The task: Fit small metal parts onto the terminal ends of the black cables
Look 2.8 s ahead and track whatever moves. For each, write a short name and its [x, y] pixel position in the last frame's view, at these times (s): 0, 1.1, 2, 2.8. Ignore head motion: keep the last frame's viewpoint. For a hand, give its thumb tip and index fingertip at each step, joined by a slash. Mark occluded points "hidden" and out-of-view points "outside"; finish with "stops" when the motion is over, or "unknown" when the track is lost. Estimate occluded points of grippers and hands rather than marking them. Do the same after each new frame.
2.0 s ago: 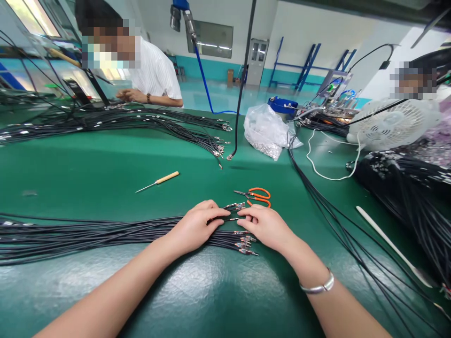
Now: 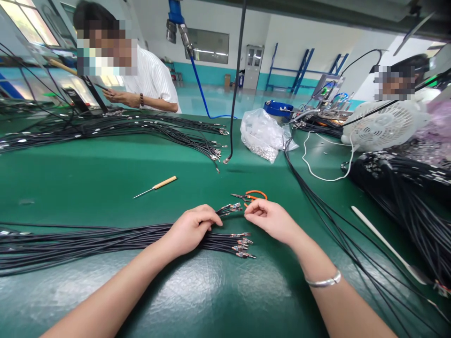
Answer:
left hand: [212, 221]/[222, 227] [223, 225]/[229, 227] [225, 218]/[231, 213] [231, 222]/[232, 220]

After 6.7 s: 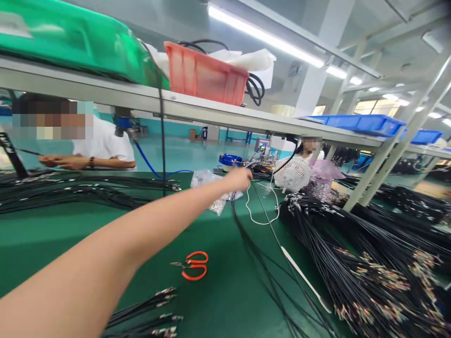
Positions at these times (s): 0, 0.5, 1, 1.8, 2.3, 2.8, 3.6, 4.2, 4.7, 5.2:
left hand: [249, 201]/[254, 202] [205, 264]/[214, 261] unknown

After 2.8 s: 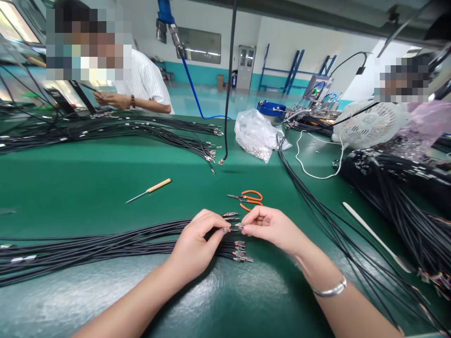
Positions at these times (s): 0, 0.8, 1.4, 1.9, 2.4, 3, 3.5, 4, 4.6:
left hand: [225, 229]/[231, 232] [228, 227]/[236, 225] [229, 229]/[236, 226] [226, 227]/[232, 227] [228, 227]/[233, 228] [230, 231]/[238, 227] [233, 234]/[240, 232] [231, 231]/[238, 229] [232, 229]/[239, 231]
right hand: [245, 231]/[246, 225] [248, 222]/[246, 219] [239, 227]/[238, 229] [237, 231]/[237, 232] [235, 228]/[238, 227] [244, 246]/[244, 246] [243, 235]/[244, 231] [244, 230]/[241, 227] [240, 224]/[242, 231]

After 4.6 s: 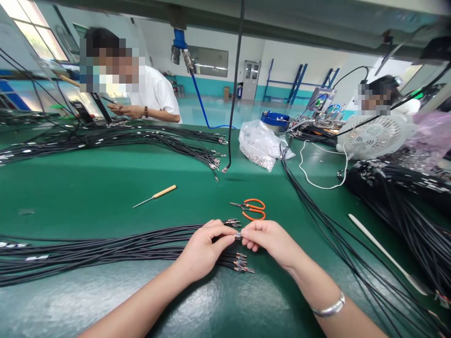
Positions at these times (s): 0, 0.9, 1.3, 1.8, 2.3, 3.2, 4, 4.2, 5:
left hand: [234, 237]/[240, 239] [231, 236]/[239, 234] [234, 236]/[238, 236] [237, 250]/[246, 248] [234, 243]/[240, 243] [234, 242]/[240, 240] [232, 239]/[239, 244] [232, 243]/[242, 244] [237, 242]/[245, 241]
right hand: [242, 233]/[244, 240] [243, 230]/[245, 238] [252, 247]/[251, 249] [248, 250]/[248, 255] [245, 243]/[246, 238] [245, 239]/[246, 244] [247, 251]/[249, 254] [246, 251]/[247, 253] [246, 240]/[248, 248]

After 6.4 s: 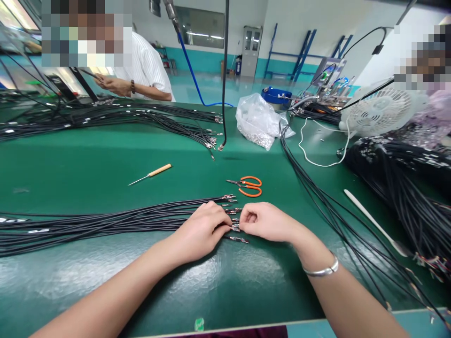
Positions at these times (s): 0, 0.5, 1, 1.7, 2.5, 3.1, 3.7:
left hand: [229, 226]/[232, 228] [230, 216]/[238, 214] [230, 215]/[237, 213] [229, 214]/[233, 214] [230, 211]/[236, 209] [229, 212]/[233, 214] [231, 211]/[230, 213]
right hand: [243, 227]/[243, 227] [239, 213]/[239, 207] [238, 213]/[238, 206] [239, 210]/[238, 205] [239, 209]/[239, 205] [238, 211]/[239, 214] [237, 211]/[238, 214]

